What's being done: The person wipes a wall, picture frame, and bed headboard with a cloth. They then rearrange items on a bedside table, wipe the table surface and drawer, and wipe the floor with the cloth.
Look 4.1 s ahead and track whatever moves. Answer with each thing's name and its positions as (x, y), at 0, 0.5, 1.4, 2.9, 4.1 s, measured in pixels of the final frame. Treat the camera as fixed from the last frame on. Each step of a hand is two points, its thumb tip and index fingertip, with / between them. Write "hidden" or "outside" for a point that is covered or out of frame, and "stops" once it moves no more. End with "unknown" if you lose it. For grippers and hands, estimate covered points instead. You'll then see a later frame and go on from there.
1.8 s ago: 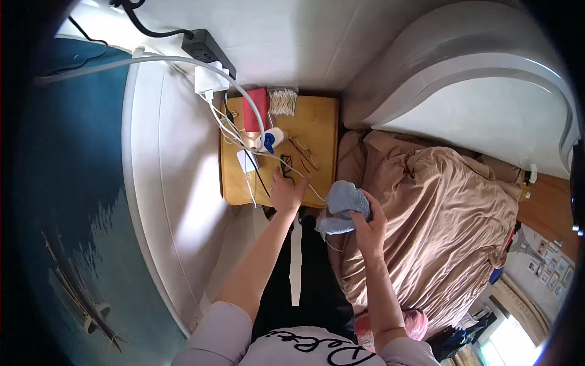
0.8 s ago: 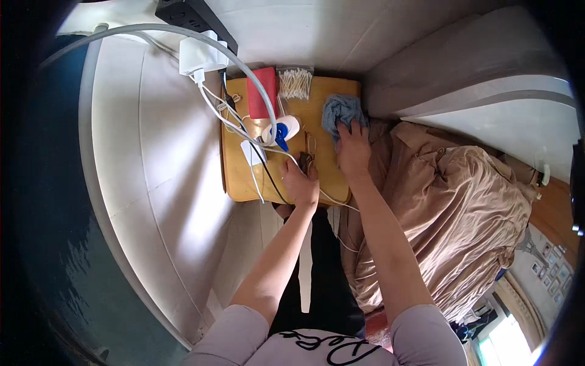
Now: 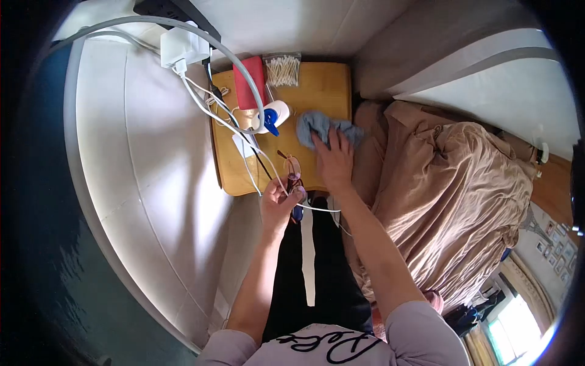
blue cleaning cloth: (324, 129) (335, 162) (337, 174) (219, 11) (293, 74)
black-framed glasses: (297, 203) (300, 197) (310, 169) (314, 144) (314, 144)
thin reddish-framed glasses: (292, 168) (294, 165) (302, 134) (312, 102) (312, 102)
left hand: (300, 191)/(293, 180) (303, 191)/(295, 176) (312, 160)/(307, 149) (232, 175)/(226, 169) (251, 104)/(243, 103)
right hand: (322, 152)/(315, 134) (341, 174)/(342, 158) (336, 192)/(339, 178) (245, 28)/(220, 5) (296, 95)/(290, 84)

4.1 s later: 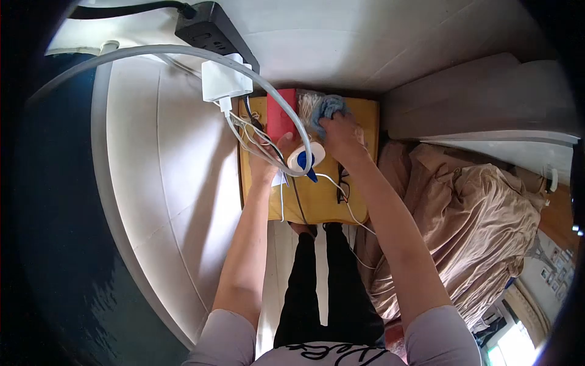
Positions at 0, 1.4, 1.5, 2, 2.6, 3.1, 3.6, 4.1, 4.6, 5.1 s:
blue cleaning cloth: (327, 110) (343, 101) (326, 95) (303, 104) (282, 92) (340, 112) (311, 123) (341, 130) stops
red portable speaker: (282, 113) (272, 151) (272, 151) (268, 171) (262, 181) (264, 173) (263, 171) (252, 181) (272, 155) (279, 137)
left hand: (283, 136)/(274, 134) (280, 170)/(262, 159) (283, 171)/(260, 161) (277, 188)/(257, 180) (276, 200)/(255, 189) (274, 190)/(254, 182) (272, 188)/(253, 178) (264, 198)/(246, 190) (279, 171)/(261, 164) (280, 158)/(262, 141)
right hand: (328, 131)/(323, 119) (342, 111)/(339, 97) (324, 110)/(318, 98) (309, 122)/(297, 114) (267, 120)/(256, 116) (343, 129)/(335, 118) (325, 139)/(318, 138) (277, 132)/(275, 124) (343, 146)/(341, 125) (362, 215)/(370, 199)

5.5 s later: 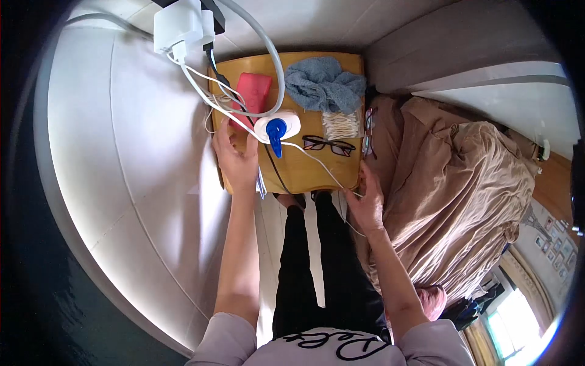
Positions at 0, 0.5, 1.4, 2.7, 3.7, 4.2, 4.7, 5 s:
blue cleaning cloth: (324, 84) (324, 84) (324, 84) (294, 70) (258, 64) (292, 58) (297, 83) (310, 68)
thin reddish-framed glasses: (368, 133) (366, 121) (345, 143) (332, 130) stops
red portable speaker: (250, 99) (250, 99) (250, 99) (250, 99) (247, 99) (248, 96) (259, 79) (259, 81)
small white paper pad: (261, 184) (261, 184) (255, 182) (276, 171) (260, 150) (252, 141) (251, 153) (250, 161)
left hand: (254, 133)/(230, 120) (245, 184)/(228, 178) (253, 185)/(239, 177) (265, 168)/(265, 162) (253, 124)/(234, 113) (249, 121)/(232, 115) (262, 107)/(242, 92) (251, 121)/(230, 113)
right hand: (351, 187)/(363, 163) (364, 141)/(380, 125) (356, 151)/(355, 132) (300, 90)/(290, 80) (274, 74)/(264, 59) (310, 75)/(298, 62) (318, 95)/(302, 94) (328, 89)/(313, 86)

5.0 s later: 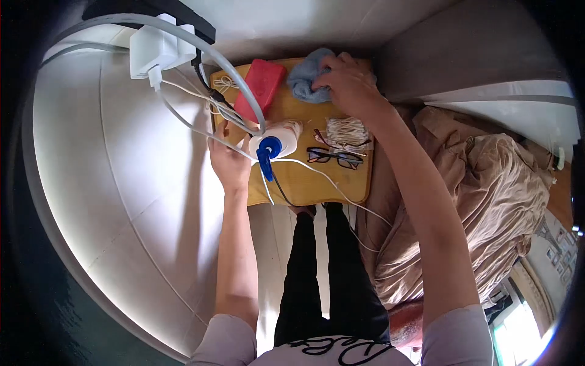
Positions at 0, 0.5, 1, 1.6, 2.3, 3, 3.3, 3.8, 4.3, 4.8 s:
blue cleaning cloth: (312, 76) (317, 79) (403, 179) (382, 222) (400, 182) (335, 150) (345, 91) (371, 153) (399, 180) (395, 180)
black-framed glasses: (335, 157) (335, 157) (335, 157) (335, 157) (341, 168) (319, 189) (322, 177) (357, 133) (350, 125) (333, 132)
bag of cotton swabs: (346, 132) (346, 132) (346, 132) (346, 132) (348, 151) (319, 178) (310, 167) (352, 113) (345, 96) (339, 99)
small white paper pad: (251, 175) (248, 187) (333, 189) (356, 142) (347, 167) (307, 196) (304, 189) (349, 135) (344, 114) (334, 110)
left hand: (251, 133)/(229, 124) (234, 175)/(238, 173) (323, 184)/(321, 167) (350, 149)/(355, 117) (333, 168)/(344, 148) (308, 186)/(308, 174) (310, 178)/(297, 165) (344, 142)/(343, 118) (339, 128)/(340, 99) (355, 195)/(358, 174)
right hand: (333, 98)/(316, 95) (341, 96)/(326, 89) (416, 195)/(414, 178) (390, 241)/(390, 227) (407, 205)/(412, 186) (358, 163)/(339, 155) (360, 119)/(345, 99) (365, 173)/(351, 158) (397, 196)/(402, 174) (394, 192)/(400, 172)

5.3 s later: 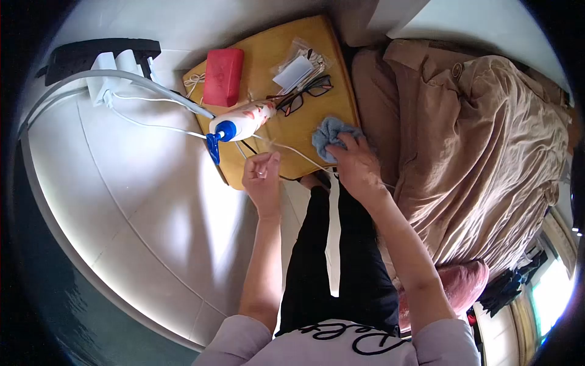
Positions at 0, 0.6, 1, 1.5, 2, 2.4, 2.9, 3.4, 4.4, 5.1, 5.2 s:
blue cleaning cloth: (333, 138) (356, 120) (346, 120) (315, 130) (338, 110) (298, 140) (239, 133) (226, 142) (337, 118) stops
white lotion bottle with blue pump: (241, 122) (241, 122) (241, 122) (241, 122) (239, 121) (237, 140) (204, 179) (204, 179) (234, 110) stops
small clear plastic wrapper: (263, 149) (248, 169) (230, 173) hidden hidden hidden hidden hidden hidden (271, 212) (281, 219)
black, white and light blue charging cables: (250, 148) (250, 148) (250, 148) (247, 148) (234, 165) (216, 162) (184, 167) (179, 162) (221, 148) (248, 183) (257, 188)
left hand: (277, 156)/(272, 154) (251, 171)/(238, 155) (228, 162)/(221, 153) (257, 138)/(258, 139) (245, 135)/(231, 121) (252, 150)/(231, 130) (221, 186)/(201, 171) (215, 192)/(197, 178) (243, 134)/(229, 122) (264, 190)/(255, 180) (273, 198)/(264, 188)
right hand: (346, 160)/(333, 144) (360, 138)/(356, 118) (352, 148)/(344, 126) (329, 153)/(319, 133) (344, 137)/(337, 117) (316, 162)/(301, 146) (250, 155)/(240, 140) (241, 161)/(231, 159) (357, 142)/(339, 125) (355, 136)/(338, 123) (354, 134)/(338, 122)

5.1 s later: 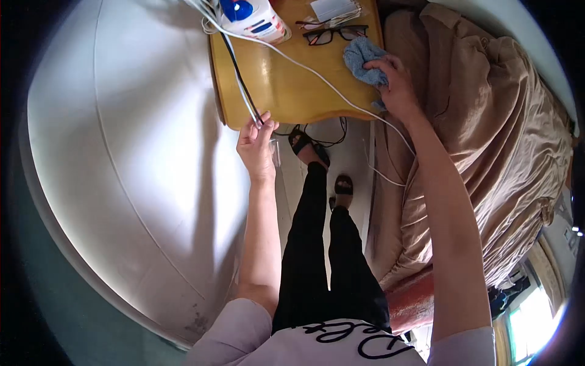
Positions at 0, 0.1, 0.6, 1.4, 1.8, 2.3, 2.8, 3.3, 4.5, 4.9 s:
blue cleaning cloth: (365, 61) (365, 60) (365, 60) (365, 217) (402, 243) (352, 286) (344, 259) hidden hidden (230, 106)
small clear plastic wrapper: (273, 152) (283, 164) (317, 213) (322, 226) (346, 244) (402, 286) (525, 150) (448, 114) hidden hidden
black, white and light blue charging cables: (253, 112) (261, 115) (291, 154) (308, 173) (345, 191) (373, 217) (362, 57) (372, 46) stops
left hand: (271, 121)/(262, 112) (280, 134)/(271, 123) (318, 191)/(314, 180) (332, 209)/(329, 187) (375, 240)/(376, 233) (421, 270)/(418, 263) (548, 106)/(538, 121) (439, 86)/(423, 79) unknown
right hand: (382, 85)/(367, 66) (380, 83)/(367, 64) (378, 82)/(367, 65) (369, 222)/(374, 208) (401, 252)/(412, 244) (360, 274)/(364, 259) (344, 265)/(349, 251) (344, 184)/(352, 164) unknown

